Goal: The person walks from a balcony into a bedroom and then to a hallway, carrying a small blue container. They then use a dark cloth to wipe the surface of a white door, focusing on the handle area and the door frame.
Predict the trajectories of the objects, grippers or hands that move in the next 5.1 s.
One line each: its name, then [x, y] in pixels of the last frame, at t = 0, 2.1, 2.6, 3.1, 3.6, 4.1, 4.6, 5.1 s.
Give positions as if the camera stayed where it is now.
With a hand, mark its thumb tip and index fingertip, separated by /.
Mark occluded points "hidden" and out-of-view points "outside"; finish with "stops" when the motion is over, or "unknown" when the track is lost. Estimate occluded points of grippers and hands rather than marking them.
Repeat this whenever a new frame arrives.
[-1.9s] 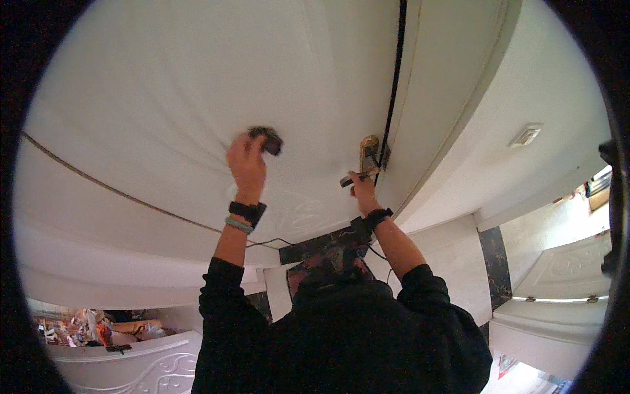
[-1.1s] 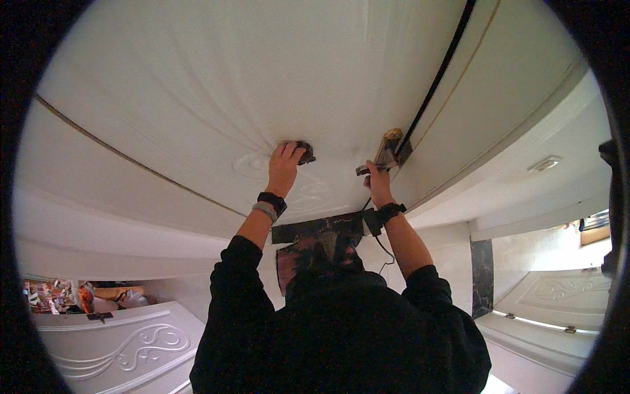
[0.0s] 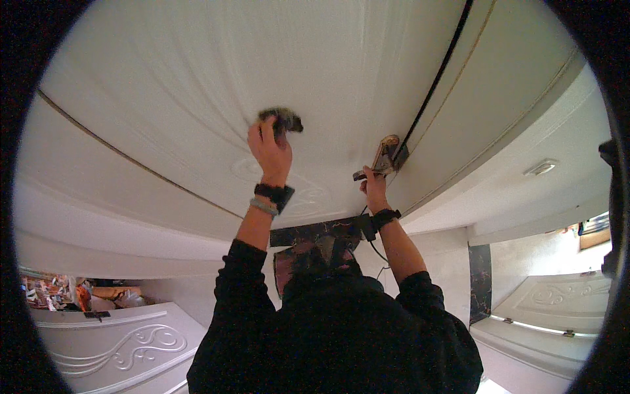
dark cleaning cloth: [282, 121] [390, 128] [372, 131] [360, 138] [344, 152] [318, 158] [339, 141] [360, 134]
white embossed door with brass handle: [273, 100] [283, 81] [279, 95] [282, 93] [279, 93] [279, 98] [278, 96] [280, 92]
left hand: [279, 136]/[274, 120] [384, 132]/[391, 124] [367, 140]/[376, 129] [354, 146]/[358, 136] [338, 158]/[342, 149] [312, 163]/[317, 154] [327, 150]/[338, 136] [351, 141]/[359, 131]

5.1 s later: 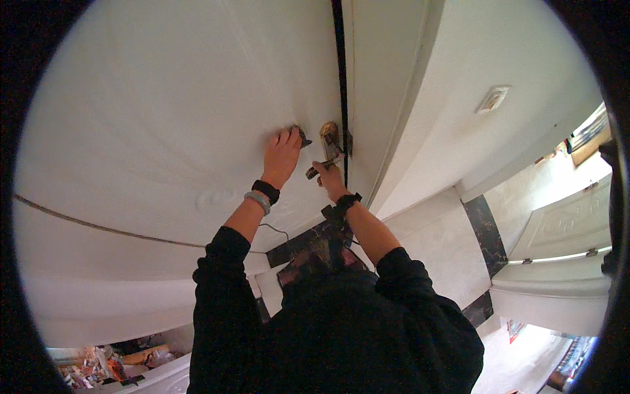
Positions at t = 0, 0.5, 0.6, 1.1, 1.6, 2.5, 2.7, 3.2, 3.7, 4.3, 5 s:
dark cleaning cloth: [298, 137] [303, 149] [297, 137] [299, 145] [294, 136] [295, 140] [294, 140] [297, 145] [304, 142] [305, 152] [198, 162]
white embossed door with brass handle: [217, 126] [214, 122] [215, 122] [216, 123] [217, 126] [217, 126] [218, 126] [217, 124] [216, 123] [218, 133] [227, 138]
left hand: [292, 147]/[296, 135] [297, 152]/[299, 139] [292, 144]/[292, 131] [293, 152]/[294, 139] [288, 146]/[292, 128] [288, 150]/[291, 134] [285, 151]/[289, 135] [291, 152]/[295, 139] [301, 148]/[301, 139] [302, 156]/[302, 148] [200, 174]/[191, 165]

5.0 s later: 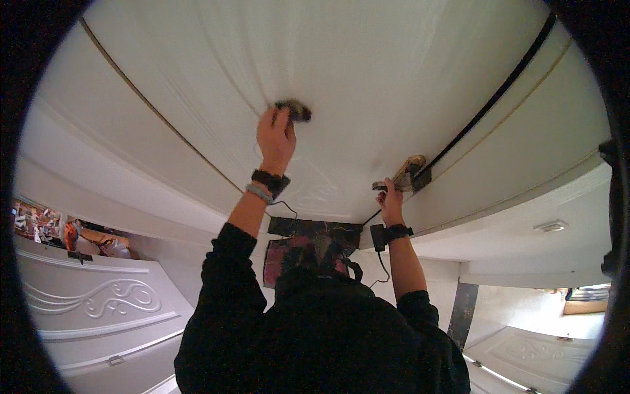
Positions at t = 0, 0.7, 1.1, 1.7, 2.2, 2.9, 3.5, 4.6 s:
dark cleaning cloth: [293, 110] [266, 114] [264, 114] [287, 137] [269, 117] [257, 114] [281, 118] [298, 117]
white embossed door with brass handle: [320, 103] [313, 103] [311, 97] [309, 88] [309, 103] [306, 102] [307, 98] [321, 105]
left hand: [286, 121]/[286, 108] [266, 123]/[261, 109] [265, 119]/[253, 107] [289, 138]/[273, 129] [270, 117]/[258, 106] [260, 114]/[246, 102] [281, 124]/[276, 107] [297, 123]/[296, 106]

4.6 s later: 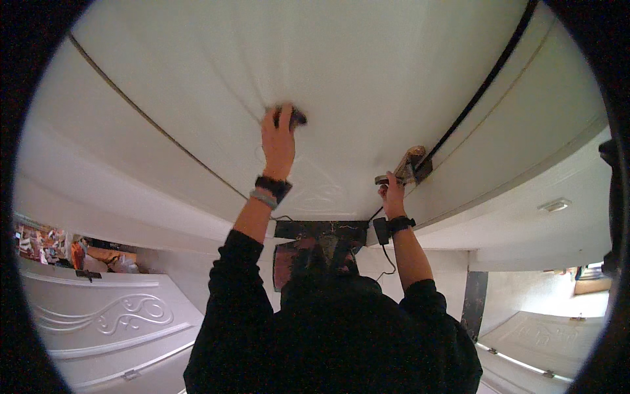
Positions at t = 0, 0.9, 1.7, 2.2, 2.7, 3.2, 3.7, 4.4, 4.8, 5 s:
dark cleaning cloth: [291, 117] [330, 135] [386, 129] [374, 139] [378, 172] [418, 171] [422, 142] [440, 121] [436, 126] [444, 109]
white embossed door with brass handle: [313, 103] [315, 99] [322, 97] [323, 95] [323, 83] [330, 95] [321, 85] stops
left hand: [290, 123]/[288, 106] [323, 143]/[330, 128] [384, 139]/[391, 133] [392, 145]/[398, 138] [378, 169]/[372, 158] [381, 181]/[388, 168] [385, 181]/[392, 172] stops
right hand: [388, 173]/[388, 178] [386, 173]/[385, 179] [387, 172]/[383, 179] [386, 172]/[381, 179] [381, 188]/[377, 189] [411, 173]/[427, 164] [419, 143]/[434, 142] [427, 129]/[452, 123] [426, 137]/[444, 124] [432, 123]/[456, 108]

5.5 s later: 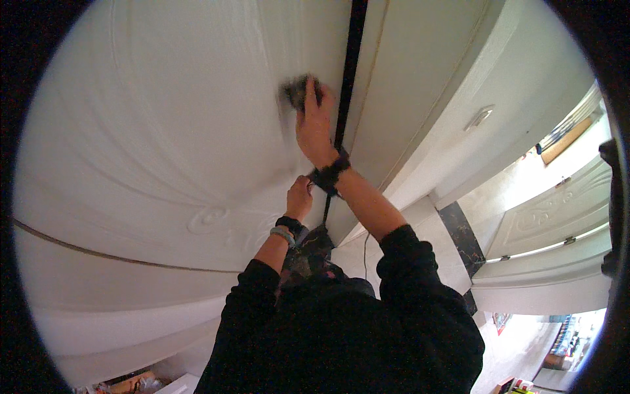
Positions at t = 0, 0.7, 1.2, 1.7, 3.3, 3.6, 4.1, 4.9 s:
dark cleaning cloth: [301, 94] [216, 125] [172, 94] [147, 64] [355, 133] [347, 153] [345, 134] [343, 131]
white embossed door with brass handle: [212, 141] [196, 132] [161, 137] [144, 134] [195, 136] stops
left hand: [309, 185]/[312, 176] [310, 179]/[312, 174] [268, 188]/[257, 171] [191, 151]/[174, 131] [347, 136]/[341, 116] [346, 154]/[342, 134] [340, 131]/[342, 117] [337, 137]/[344, 118]
right hand: [304, 113]/[313, 83] [225, 126]/[204, 104] [186, 100]/[176, 80] [162, 67]/[142, 51] [389, 170]/[392, 167] [394, 150]/[398, 149] stops

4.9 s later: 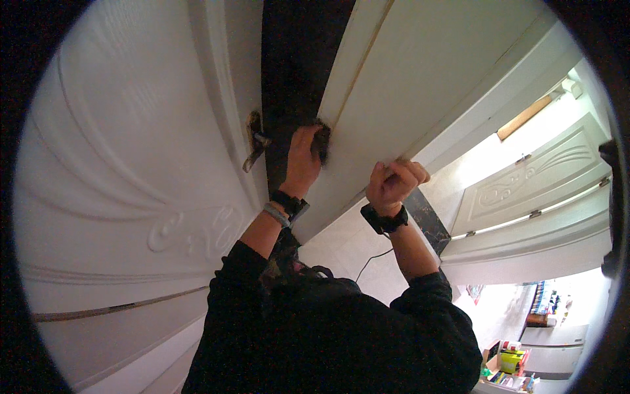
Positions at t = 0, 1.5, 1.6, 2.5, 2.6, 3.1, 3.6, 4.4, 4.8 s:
dark cleaning cloth: [321, 141] [362, 125] [361, 131] [350, 119] [360, 87] [360, 147] [348, 175] [353, 164] [334, 226]
left hand: [314, 147]/[322, 128] [357, 137]/[357, 115] [356, 141]/[358, 119] [342, 132]/[342, 107] [355, 111]/[354, 82] [358, 156]/[363, 119] [354, 185]/[344, 160] [355, 177]/[351, 151] [331, 221]/[326, 206]
right hand: [379, 164]/[389, 167] [425, 146]/[425, 147] [419, 138]/[419, 140] [410, 143]/[413, 145] [410, 145]/[414, 147] [411, 145]/[415, 147] [414, 143]/[415, 143] [386, 191]/[388, 194] [354, 225]/[363, 202]

